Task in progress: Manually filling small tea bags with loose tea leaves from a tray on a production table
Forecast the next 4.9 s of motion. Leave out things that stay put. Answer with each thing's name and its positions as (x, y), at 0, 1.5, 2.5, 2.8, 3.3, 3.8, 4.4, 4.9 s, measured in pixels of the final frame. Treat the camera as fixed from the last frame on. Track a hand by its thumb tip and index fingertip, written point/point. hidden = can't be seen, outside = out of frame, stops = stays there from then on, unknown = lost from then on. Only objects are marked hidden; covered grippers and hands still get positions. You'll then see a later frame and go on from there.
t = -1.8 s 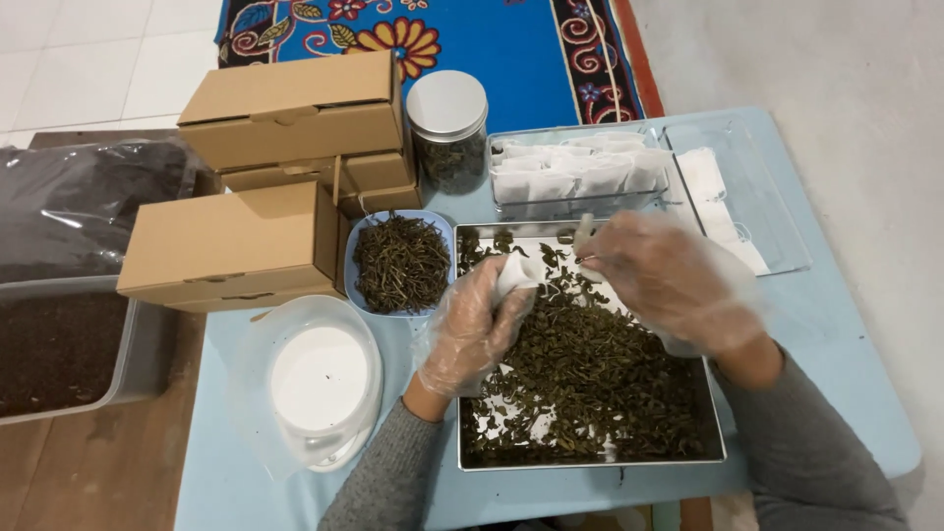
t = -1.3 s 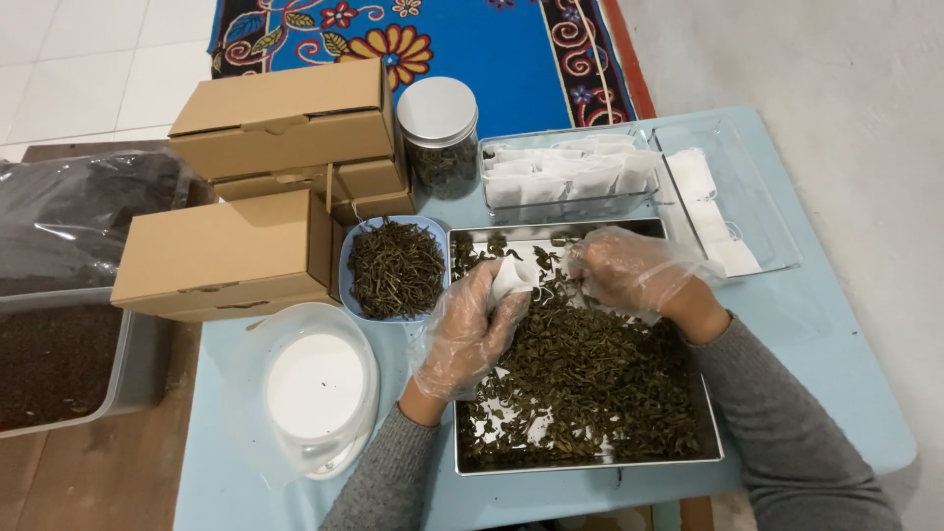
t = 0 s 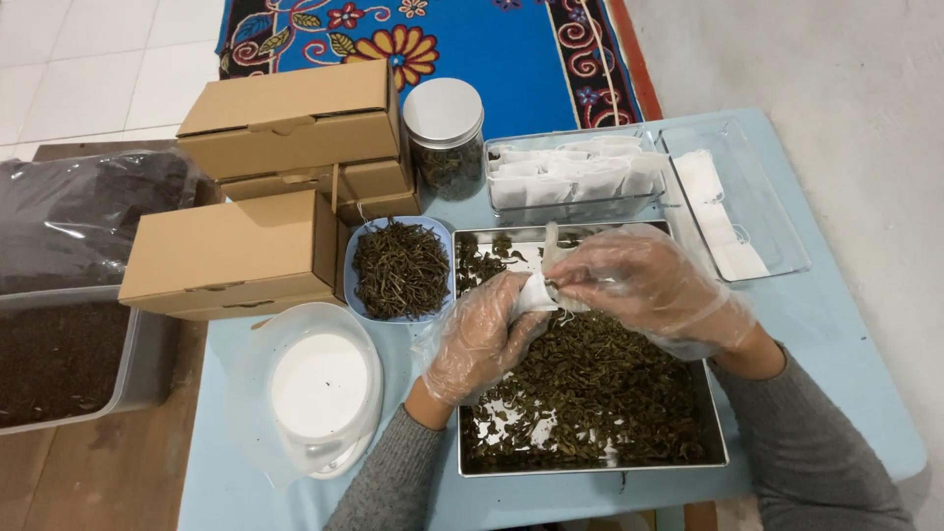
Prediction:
left hand: (548, 309)/(540, 294) (537, 307)/(538, 289) (540, 304)/(535, 284) (539, 304)/(531, 283) (535, 306)/(524, 283) (535, 302)/(523, 274) (541, 305)/(533, 278) (552, 312)/(537, 281)
right hand: (569, 284)/(561, 278) (588, 278)/(582, 277) (556, 274)/(558, 268) (563, 268)/(561, 272) (548, 297)/(548, 296) (559, 280)/(559, 286) (574, 280)/(548, 290) (565, 276)/(544, 279)

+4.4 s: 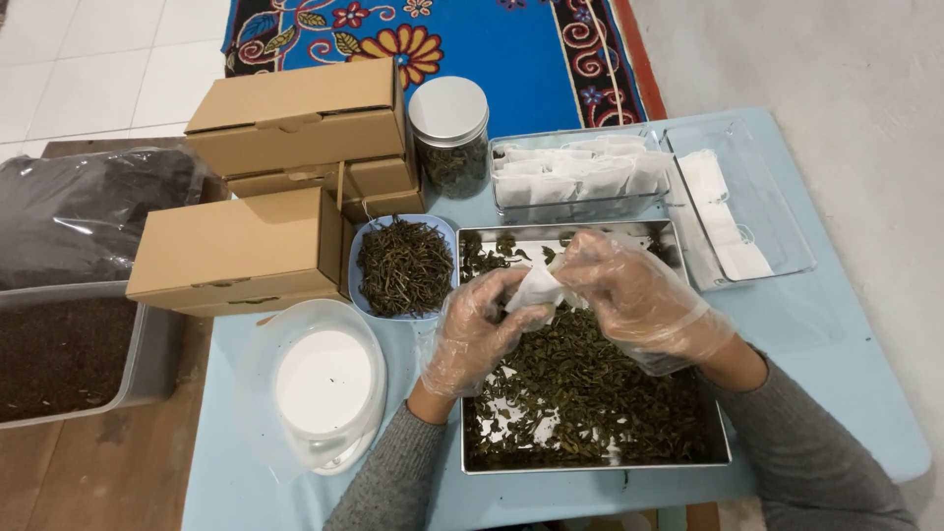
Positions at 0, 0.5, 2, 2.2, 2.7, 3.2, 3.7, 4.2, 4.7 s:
left hand: (546, 302)/(538, 275) (556, 309)/(542, 278) (556, 322)/(546, 281) (565, 318)/(546, 287) (557, 319)/(543, 285) stops
right hand: (579, 277)/(552, 287) (570, 273)/(549, 276) (638, 252)/(644, 258) (623, 260)/(625, 262) (618, 250)/(613, 248) (603, 273)/(597, 271) (601, 280)/(592, 277) (627, 282)/(619, 293) (580, 277)/(582, 266)

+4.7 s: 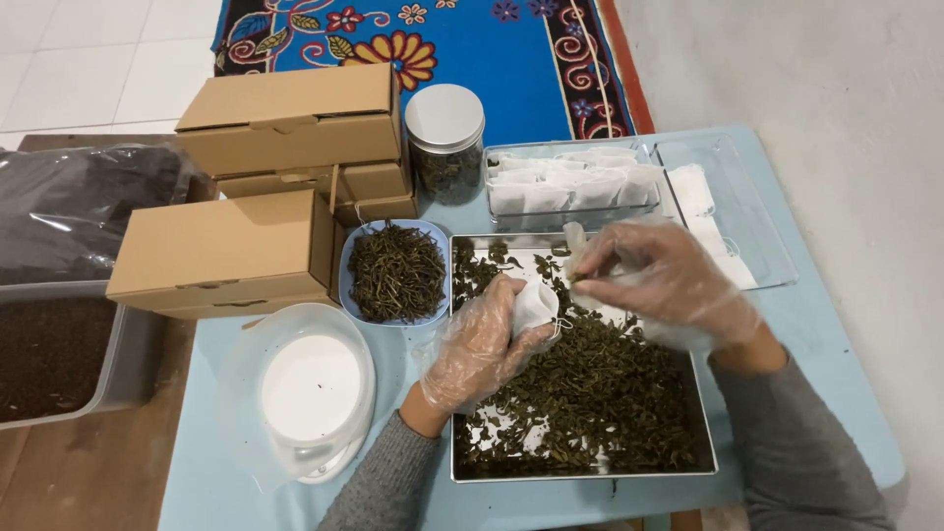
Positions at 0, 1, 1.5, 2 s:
small white drawstring tea bag: (533, 307) (529, 301) (534, 283) (530, 292)
right hand: (574, 287)/(576, 276) (547, 302)/(544, 304) (557, 276)/(558, 279) (549, 294)/(550, 272)

